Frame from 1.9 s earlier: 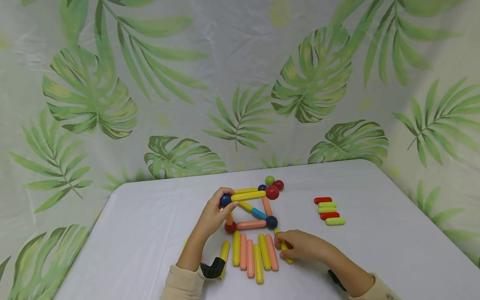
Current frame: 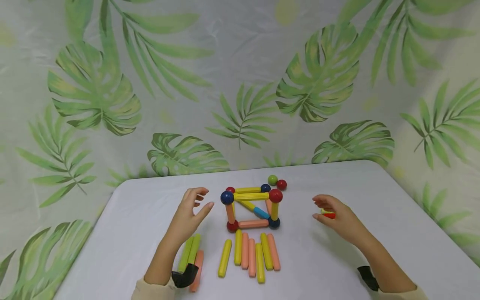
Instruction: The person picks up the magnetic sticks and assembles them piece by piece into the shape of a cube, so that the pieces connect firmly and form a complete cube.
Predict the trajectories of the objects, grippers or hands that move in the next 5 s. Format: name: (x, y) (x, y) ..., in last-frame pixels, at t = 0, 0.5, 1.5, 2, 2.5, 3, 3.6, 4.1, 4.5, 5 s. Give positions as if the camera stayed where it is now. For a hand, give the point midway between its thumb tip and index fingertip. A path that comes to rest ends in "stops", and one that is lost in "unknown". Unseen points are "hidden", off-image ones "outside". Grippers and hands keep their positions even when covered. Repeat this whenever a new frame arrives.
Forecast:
long lime green stick: (185, 254) (185, 255) (196, 234) (210, 202) (226, 202) (241, 212) (247, 219) (247, 220) (247, 217) (247, 212)
short lime green stick: (339, 222) (338, 222) (307, 220) (272, 224) (264, 223) (264, 221) (266, 221) (267, 221) (265, 220) hidden
left hand: (215, 197) (196, 242) (201, 223) (210, 197) (225, 197) (240, 210) (247, 219) (237, 207) (238, 203) (238, 201)
right hand: (314, 206) (334, 220) (307, 220) (275, 226) (267, 224) (266, 222) (266, 222) (267, 222) (261, 220) (259, 216)

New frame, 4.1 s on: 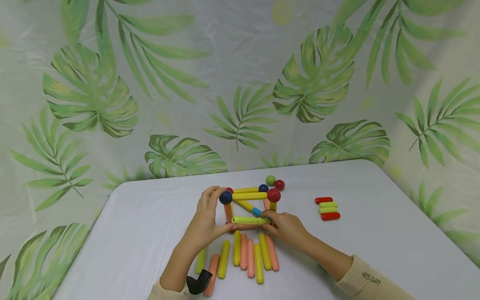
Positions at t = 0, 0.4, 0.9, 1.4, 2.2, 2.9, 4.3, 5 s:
magnetic stick cube frame: (251, 208) (251, 209) (251, 209) (251, 209) (251, 209) (252, 203) (249, 195) (252, 195)
long yellow stick: (273, 207) (273, 207) (273, 207) (273, 207) (274, 211) (265, 211) (238, 205) (237, 205)
long lime green stick: (245, 221) (245, 218) (245, 212) (245, 211) (245, 210) (241, 201) hidden hidden
short lime green stick: (265, 221) (263, 220) hidden hidden (263, 218) (255, 214) hidden hidden
left hand: (235, 208) (236, 204) (236, 202) (234, 201) (235, 222) (234, 187) (241, 190) (240, 188)
right hand: (265, 222) (259, 221) (257, 217) (259, 216) (273, 220) (276, 208) (273, 209) (276, 213)

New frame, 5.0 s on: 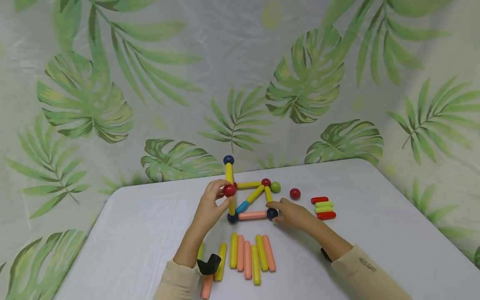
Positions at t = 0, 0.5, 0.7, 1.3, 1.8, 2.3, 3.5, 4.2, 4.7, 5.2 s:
long pink stick: (269, 253) (269, 253) (270, 251) (258, 196) (251, 191) stops
red magnetic ball: (295, 194) (295, 194) (295, 194) (295, 194) (295, 194) (295, 194) (291, 197) (272, 186) stops
left hand: (235, 190) (235, 189) (234, 189) (234, 189) (236, 189) (246, 189) stops
right hand: (272, 214) (273, 251) (274, 252) (259, 197) (258, 189) (265, 187) (291, 197) (280, 188) (265, 242) (268, 249)

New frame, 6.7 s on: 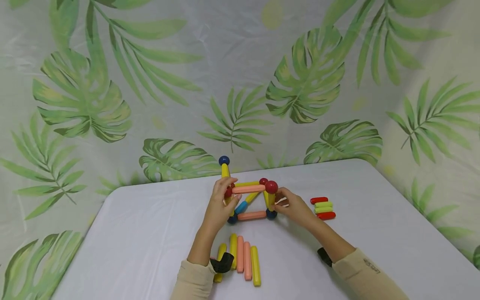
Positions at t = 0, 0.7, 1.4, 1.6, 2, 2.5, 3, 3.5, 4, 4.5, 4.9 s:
short red stick: (326, 216) (326, 216) (322, 216) (309, 211) (282, 215) (264, 214) (260, 212) stops
long lime green stick: hidden (198, 259) (205, 263) (210, 263) (213, 260) (210, 254) (217, 230) (234, 211) (245, 210) stops
left hand: (242, 187) (206, 218) (216, 252) (220, 251) (223, 248) (218, 241) (220, 220) (236, 209) (248, 209) (242, 208) (237, 203)
right hand: (275, 200) (323, 207) (323, 217) (311, 213) (285, 217) (268, 215) (265, 213) (264, 212) (264, 212) (262, 212) (258, 212)

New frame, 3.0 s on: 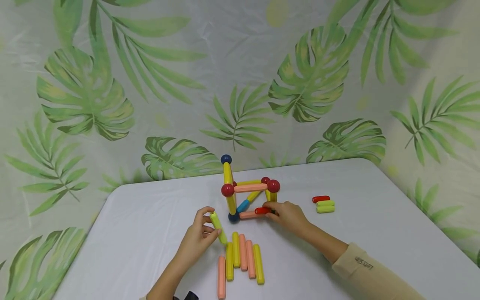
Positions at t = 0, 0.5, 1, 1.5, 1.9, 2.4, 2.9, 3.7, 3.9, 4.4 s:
long yellow stick: (232, 205) (232, 205) (232, 205) (232, 205) (232, 205) (232, 205) (232, 205) (230, 203) (227, 198) (221, 190)
long pink stick: (251, 187) (251, 187) (251, 187) (251, 187) (251, 187) (251, 187) (251, 187) (250, 187) (247, 187) (236, 184)
red magnetic ball: (274, 186) (274, 186) (274, 186) (274, 186) (274, 186) (274, 186) (274, 186) (272, 186) (269, 188) (253, 195)
long yellow stick: (273, 197) (273, 197) (273, 197) (273, 197) (273, 197) (273, 197) (273, 197) (272, 201) (269, 204) (254, 211)
short red stick: (263, 211) (264, 210) (266, 210) (265, 210) (265, 210) (263, 206) (264, 206) (262, 209) (259, 210) (245, 213)
long lime green stick: (219, 228) (236, 209) (248, 209) (247, 208) (247, 207) (246, 201) (248, 200) (245, 200) (242, 198) (231, 195)
left hand: (222, 219) (238, 208) (250, 208) (244, 207) (239, 202) (238, 193) (237, 190) (236, 206) (232, 202) (224, 195)
right hand: (267, 212) (266, 211) (266, 211) (265, 211) (260, 211) (260, 207) (261, 205) (273, 209) (270, 212) (260, 220)

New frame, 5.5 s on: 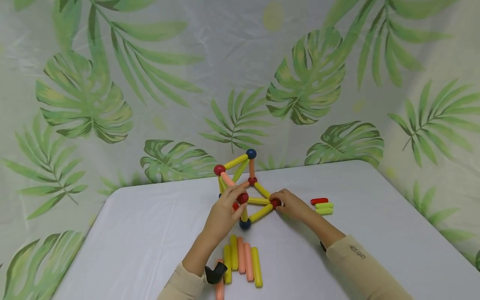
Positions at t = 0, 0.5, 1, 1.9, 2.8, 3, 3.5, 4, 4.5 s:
red magnetic ball: (243, 197) (230, 191) stops
long yellow stick: (245, 214) (233, 208) stops
long yellow stick: (257, 268) (257, 268) (257, 268) (256, 203) (251, 188) stops
green magnetic ball: (301, 239) (301, 239) (301, 239) (301, 239) (301, 239) (301, 239) (304, 240) (287, 195) (274, 186)
left hand: (251, 196) (236, 191) (235, 190) (233, 190) (246, 190) stops
right hand: (275, 203) (273, 213) (257, 263) (256, 202) (260, 186) (280, 193) (304, 239) (289, 196) (277, 184)

